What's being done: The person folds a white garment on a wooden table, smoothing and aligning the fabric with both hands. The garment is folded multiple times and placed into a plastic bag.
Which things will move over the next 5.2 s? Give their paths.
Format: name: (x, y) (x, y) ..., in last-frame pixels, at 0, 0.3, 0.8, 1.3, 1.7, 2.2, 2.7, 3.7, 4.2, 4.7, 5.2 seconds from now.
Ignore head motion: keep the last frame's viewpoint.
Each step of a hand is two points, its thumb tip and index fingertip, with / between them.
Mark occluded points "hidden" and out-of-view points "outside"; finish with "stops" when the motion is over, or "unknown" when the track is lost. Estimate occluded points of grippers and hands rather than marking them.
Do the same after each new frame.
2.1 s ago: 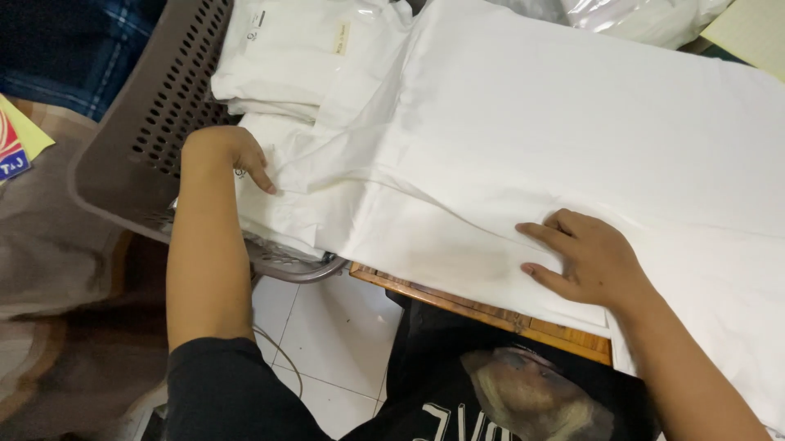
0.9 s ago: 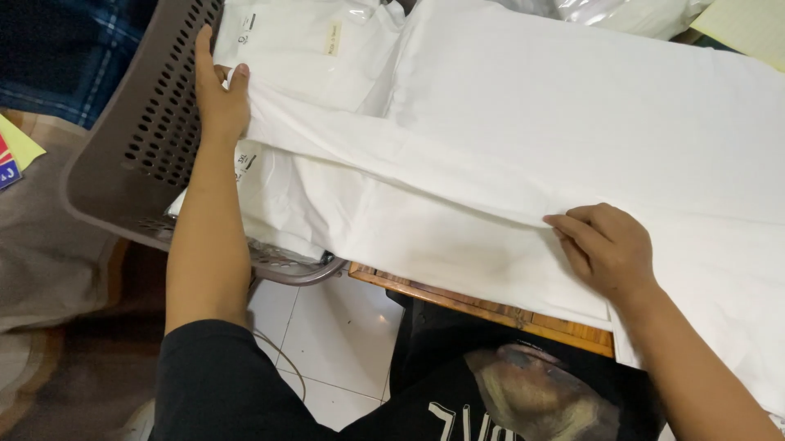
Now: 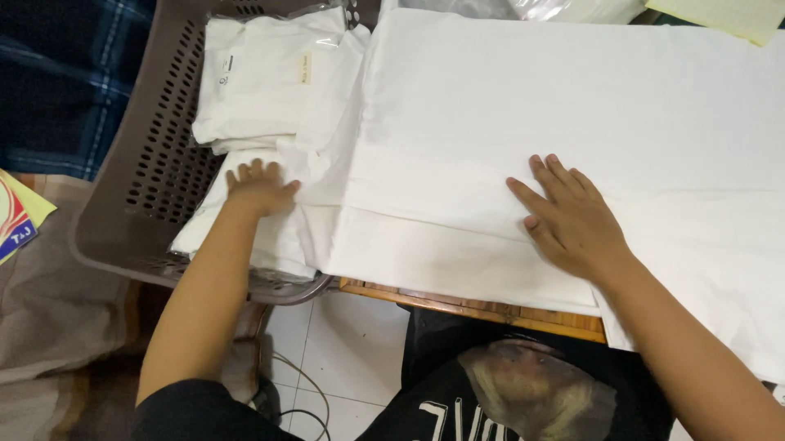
left hand: (300, 181)/(278, 175) (278, 189)/(252, 190) (237, 178)/(237, 178) (322, 215)/(314, 164) (303, 157)/(312, 145) (308, 163)/(301, 151) (251, 153)/(264, 145) (338, 199)/(339, 177) (310, 198)/(319, 191) (328, 184)/(335, 175) (285, 211)/(261, 191)
right hand: (521, 214)/(510, 184) (525, 217)/(512, 185) (512, 245)/(510, 187) (521, 219)/(520, 216) (525, 215)/(524, 211) (522, 215)/(524, 212) (517, 225)/(520, 216) (522, 231)/(522, 227) (518, 239)/(526, 232) (558, 198)/(545, 200) (542, 209)/(543, 203)

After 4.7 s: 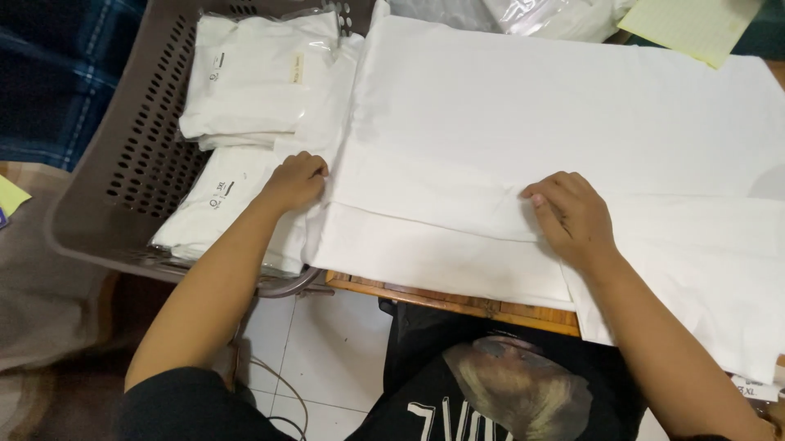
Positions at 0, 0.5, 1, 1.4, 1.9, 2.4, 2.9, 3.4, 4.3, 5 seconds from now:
white T-shirt: (534, 178) (536, 177) (538, 176) (540, 177) (538, 177) (534, 175) (545, 190) (528, 182) (540, 174) (547, 180)
left hand: (316, 181)/(323, 173) (272, 206)/(248, 186) (229, 190)/(218, 183) (251, 194)/(217, 208) (211, 229)/(190, 221) (232, 196)/(203, 202) (488, 287)/(509, 233) (594, 342)/(630, 322) (659, 231)/(682, 186) (625, 268)/(618, 214)
right hand: (536, 196)/(525, 199) (522, 207)/(523, 202) (521, 211)/(522, 203) (520, 214)/(522, 203) (521, 216)/(522, 205) (634, 196)/(623, 182) (698, 380)/(730, 315) (731, 370)/(726, 324) (761, 211)/outside (715, 232)/(727, 195)

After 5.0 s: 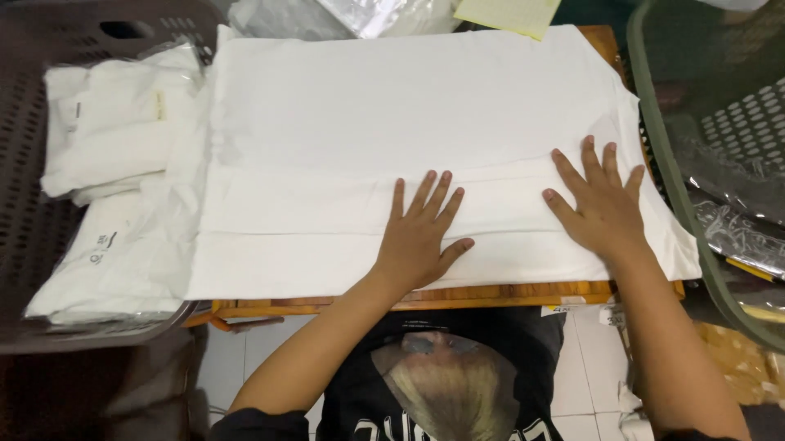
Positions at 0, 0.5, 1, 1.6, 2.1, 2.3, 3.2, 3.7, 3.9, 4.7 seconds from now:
white T-shirt: (399, 172) (400, 172) (398, 180) (402, 174) (397, 174) (394, 173) (381, 175) (380, 144) (373, 140) (379, 151)
left hand: (475, 239)/(464, 190) (349, 207)/(329, 166) (269, 202)/(229, 171) (253, 209)/(209, 180) (348, 192)/(332, 150) (359, 199)/(347, 163) (239, 66)/(221, 58) (188, 28)/(216, 36) (203, 19)/(218, 31) (171, 41)/(161, 36)
right hand: (545, 190)/(555, 154) (547, 191)/(578, 148) (545, 191)/(577, 149) (553, 190)/(576, 149) (583, 116)/(602, 90) (575, 122)/(606, 100) (506, 68)/(518, 39) outside/(430, 25) (416, 11)/(432, 33) (433, 10)/(433, 12)

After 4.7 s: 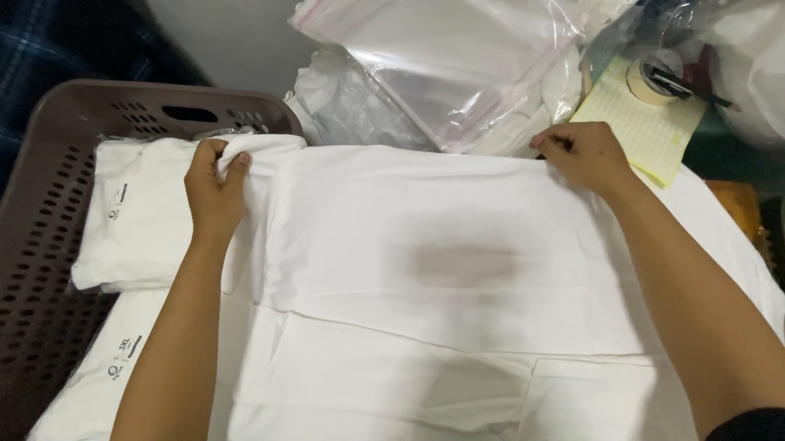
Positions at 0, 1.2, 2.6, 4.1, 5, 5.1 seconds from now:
white T-shirt: (460, 312) (472, 359) (480, 423) outside (474, 433) (478, 435)
left hand: (242, 158)/(232, 152) (154, 225)/(126, 240) (124, 404)/(125, 367) outside (506, 357)/(492, 301) (506, 359)/(493, 301)
right hand: (544, 152)/(540, 150) (732, 237)/(776, 199) outside outside (721, 370)/(730, 322) (768, 385)/(763, 334)

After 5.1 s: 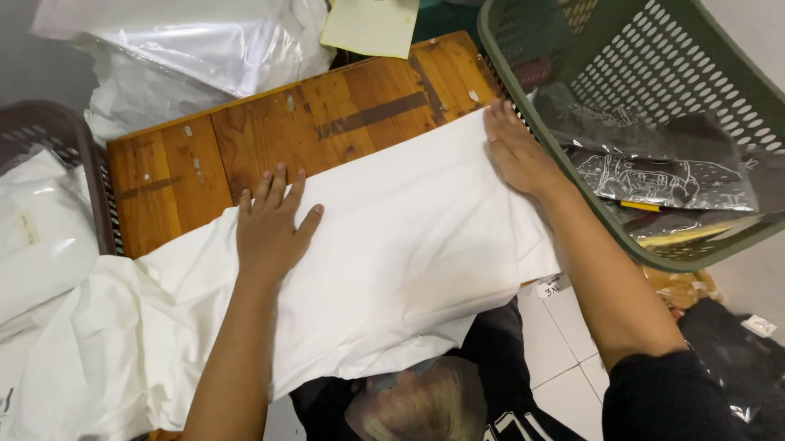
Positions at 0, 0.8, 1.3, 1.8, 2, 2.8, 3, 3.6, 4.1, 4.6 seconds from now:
white T-shirt: (337, 279) (343, 272) (354, 266) (360, 260) (353, 257) (368, 253) (368, 250) (365, 251) (371, 247) (357, 246)
left hand: (321, 207)/(301, 175) (350, 224)/(334, 189) (359, 212)/(343, 184) (555, 247)/(557, 234) (547, 241)/(542, 233) (554, 232)/(549, 197) (541, 233)/(529, 184) (514, 215)/(499, 224) (489, 179)/(477, 198) (495, 181)/(480, 197)
right hand: (492, 138)/(485, 111) (594, 255)/(591, 244) (578, 263)/(580, 252) (576, 253)/(577, 249) (575, 257)/(581, 248) (568, 270)/(571, 245) (568, 256)/(573, 236) (534, 215)/(534, 208) (505, 188)/(507, 162) (469, 158)/(471, 154)

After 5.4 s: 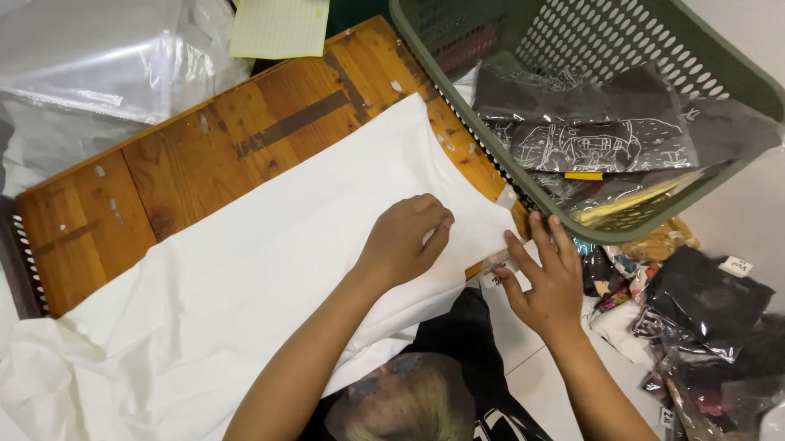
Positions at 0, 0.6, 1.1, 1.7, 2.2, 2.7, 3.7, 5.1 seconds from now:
white T-shirt: (282, 282) (291, 269) (286, 268) (277, 270) (281, 247) (282, 270) (268, 258) (277, 267)
left hand: (442, 223)/(450, 223) (434, 215)/(431, 176) (421, 131)/(408, 100) (404, 101)/(402, 96) (392, 74)/(392, 57) (292, 185)/(280, 172) (253, 148)/(238, 158) (390, 107)/(396, 98)
right hand: (499, 262)/(506, 231) (457, 277)/(467, 220) (404, 247)/(411, 196) (414, 186)/(423, 146) (417, 191)/(421, 150) (377, 143)/(376, 116) (349, 72)/(347, 62) (403, 100)/(413, 99)

